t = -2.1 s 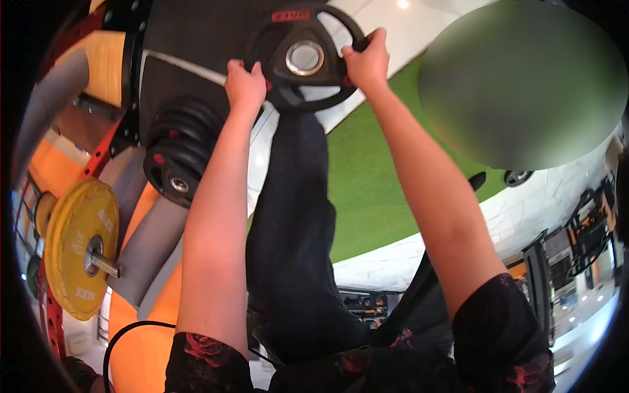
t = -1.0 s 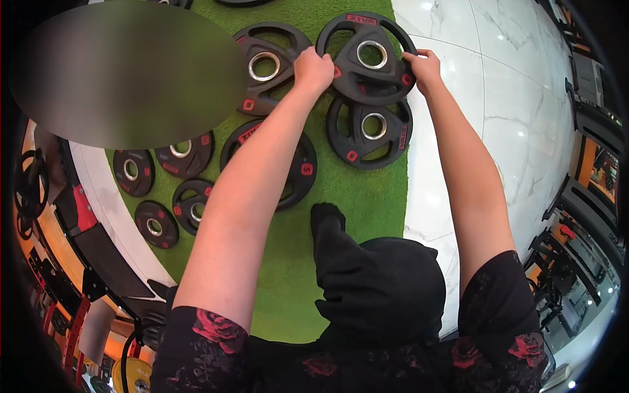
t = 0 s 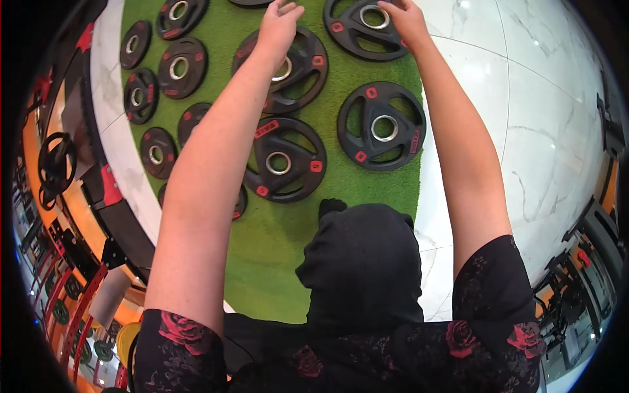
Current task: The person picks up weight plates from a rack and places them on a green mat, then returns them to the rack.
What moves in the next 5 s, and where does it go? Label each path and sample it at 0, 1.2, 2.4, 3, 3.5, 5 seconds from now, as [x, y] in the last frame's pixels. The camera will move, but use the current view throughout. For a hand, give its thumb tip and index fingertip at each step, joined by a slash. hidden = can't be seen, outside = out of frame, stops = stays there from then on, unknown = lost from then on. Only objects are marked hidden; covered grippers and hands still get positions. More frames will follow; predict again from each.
small solid black weight plate: [164, 196] [164, 196] [177, 203] [148, 238] [136, 226] [126, 219]
left hand: [302, 8]/outside [114, 198]/[113, 188] [171, 213]/[167, 202] [138, 246]/[140, 242] [133, 237]/[134, 231] [138, 172]/[137, 163]
right hand: [380, 1]/outside [155, 188]/[156, 173] [179, 206]/[186, 188] [150, 235]/[153, 216] [139, 224]/[136, 209] [150, 150]/[154, 129]

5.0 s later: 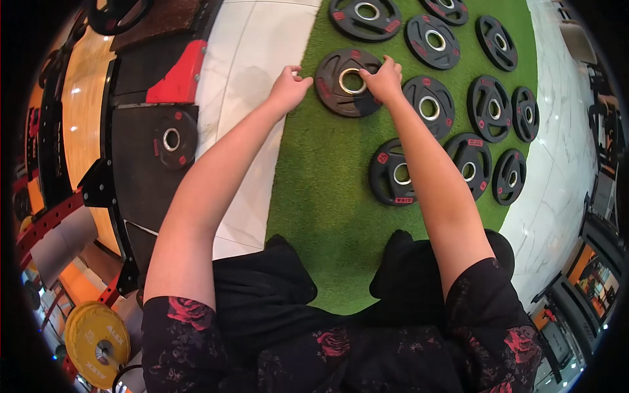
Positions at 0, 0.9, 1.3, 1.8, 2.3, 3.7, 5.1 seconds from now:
small solid black weight plate: [351, 82] [334, 92] [247, 112] [166, 148] [159, 147] [178, 145] hidden
small black three-grip weight plate: [399, 173] [399, 173] [399, 173] [399, 173] [399, 173] [405, 174] [256, 88]
left hand: [312, 78]/[299, 68] [306, 78]/[300, 89] [219, 104]/[219, 114] [159, 155]/[160, 153] [155, 155]/[152, 156] [387, 168]/[369, 153] [227, 99]/[213, 79]
right hand: [361, 71]/[385, 58] [354, 91]/[369, 79] [278, 107]/[284, 88] [185, 132]/[186, 114] [169, 137]/[179, 108] [411, 172]/[436, 160] [279, 101]/[317, 73]

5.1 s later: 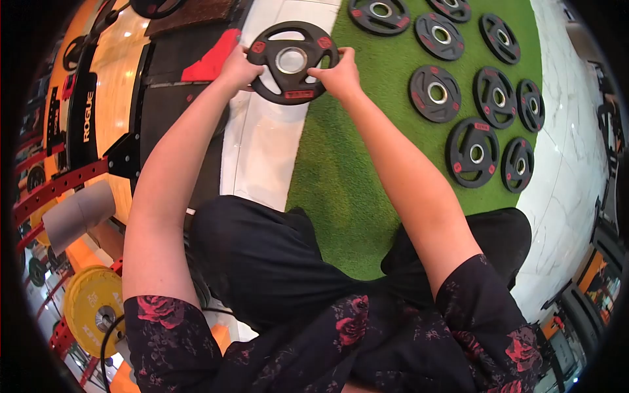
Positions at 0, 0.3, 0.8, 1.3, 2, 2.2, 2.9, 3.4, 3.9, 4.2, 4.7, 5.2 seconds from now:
small black three-grip weight plate: [290, 61] [212, 95] [197, 113] [198, 115] [198, 115] [198, 115] [198, 115] [198, 115] [198, 115] hidden hidden hidden
small solid black weight plate: [435, 93] [435, 93] [435, 93] [435, 93] [435, 93] [434, 93] [423, 88] [314, 33] [201, 99] [197, 109] stops
left hand: [264, 70]/[252, 54] [199, 112]/[188, 101] [192, 130]/[182, 124] [188, 115]/[168, 113] [416, 72]/[395, 57] [423, 90]/[403, 72] [406, 75]/[395, 78] [283, 23]/[279, 28] [180, 110]/[182, 111] [179, 122]/[175, 122] [179, 121]/[172, 119] [213, 24]/[206, 22]
right hand: [308, 73]/[339, 54] [242, 88]/[247, 69] [212, 96]/[212, 87] [222, 92]/[228, 74] [450, 80]/[459, 69] [447, 96]/[459, 91] [431, 85]/[449, 78] [324, 32]/[354, 21] [216, 89]/[223, 79] [207, 99]/[214, 88] [210, 97]/[216, 81] [271, 14]/[284, 4]

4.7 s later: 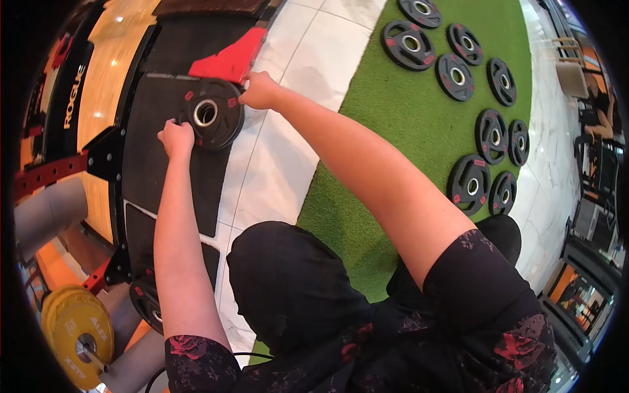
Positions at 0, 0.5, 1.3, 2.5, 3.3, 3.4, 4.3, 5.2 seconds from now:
small black three-grip weight plate: [410, 44] [410, 44] [410, 44] [377, 48] [200, 107] [202, 112] stops
left hand: [185, 122]/[175, 119] [267, 15]/[253, 11] [412, 23]/[398, 14] [355, 38]/[347, 46] [177, 125]/[170, 133] [179, 131]/[173, 139] [350, 10]/[334, 5] [446, 66]/[432, 59]
right hand: [239, 101]/[243, 84] [338, 26]/[347, 19] [446, 47]/[453, 46] [397, 45]/[400, 40] [217, 81]/[224, 70] [218, 84]/[223, 71] [408, 12]/[412, 9] [460, 82]/[475, 88]

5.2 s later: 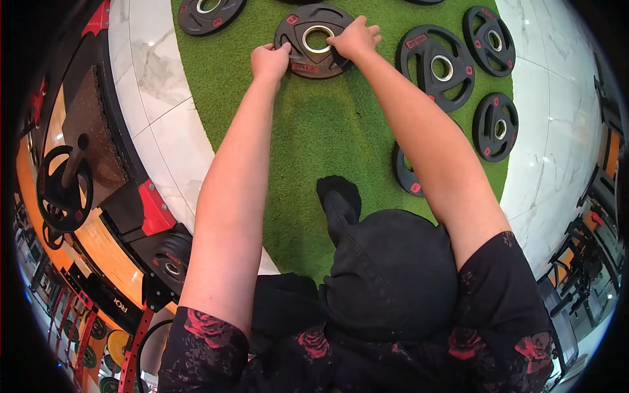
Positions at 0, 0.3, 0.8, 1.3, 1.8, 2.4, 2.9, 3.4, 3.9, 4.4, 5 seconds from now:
small solid black weight plate: [316, 39] [314, 50] [217, 107] [133, 260] [170, 272] stops
small solid black weight plate: [209, 5] [209, 5] [209, 5] [209, 5] [209, 5] [209, 5] [209, 5] [209, 5] [209, 5] [206, 4] [197, 38]
left hand: [289, 44]/[273, 45] [286, 52]/[279, 59] [194, 124]/[196, 127] [132, 276]/[138, 270] [169, 284]/[175, 281] [171, 280]/[177, 280] [157, 272]/[153, 275] [117, 160]/[110, 161] [130, 51]/[118, 59] [200, 14]/[175, 19] [189, 42]/[181, 59]
right hand: [328, 41]/[361, 22] [326, 47]/[359, 25] [220, 101]/[243, 60] [133, 253]/[113, 220] [169, 268]/[153, 247] [168, 269]/[153, 247] [156, 268]/[140, 253] [139, 106]/[135, 70] [194, 2]/outside [215, 0]/outside [201, 33]/outside

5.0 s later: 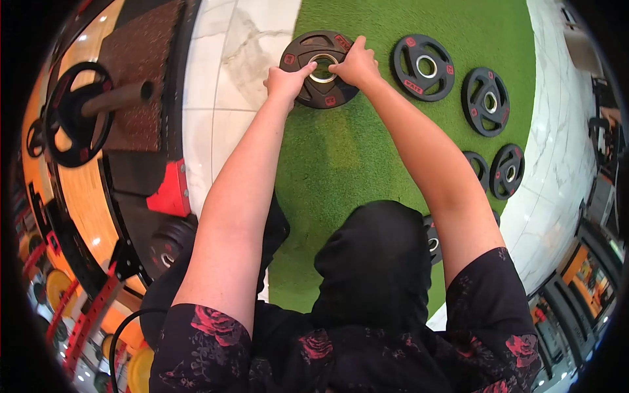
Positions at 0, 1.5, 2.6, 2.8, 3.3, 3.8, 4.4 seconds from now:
small solid black weight plate: [321, 68] [165, 265] stops
small black three-grip weight plate: [425, 67] [425, 67] [425, 67] [425, 68] [412, 121] [405, 129] [304, 127]
left hand: [313, 66]/[286, 70] [167, 268]/[164, 277] [376, 103]/[360, 82] [385, 110]/[371, 90] [389, 137]/[373, 120] [386, 133]/[369, 119] [272, 155]/[248, 152]
right hand: [330, 69]/[360, 43] [165, 266]/[152, 240] [405, 97]/[420, 78] [406, 100]/[414, 77] [394, 164]/[397, 137] [411, 137]/[441, 134] [308, 132]/[341, 102]

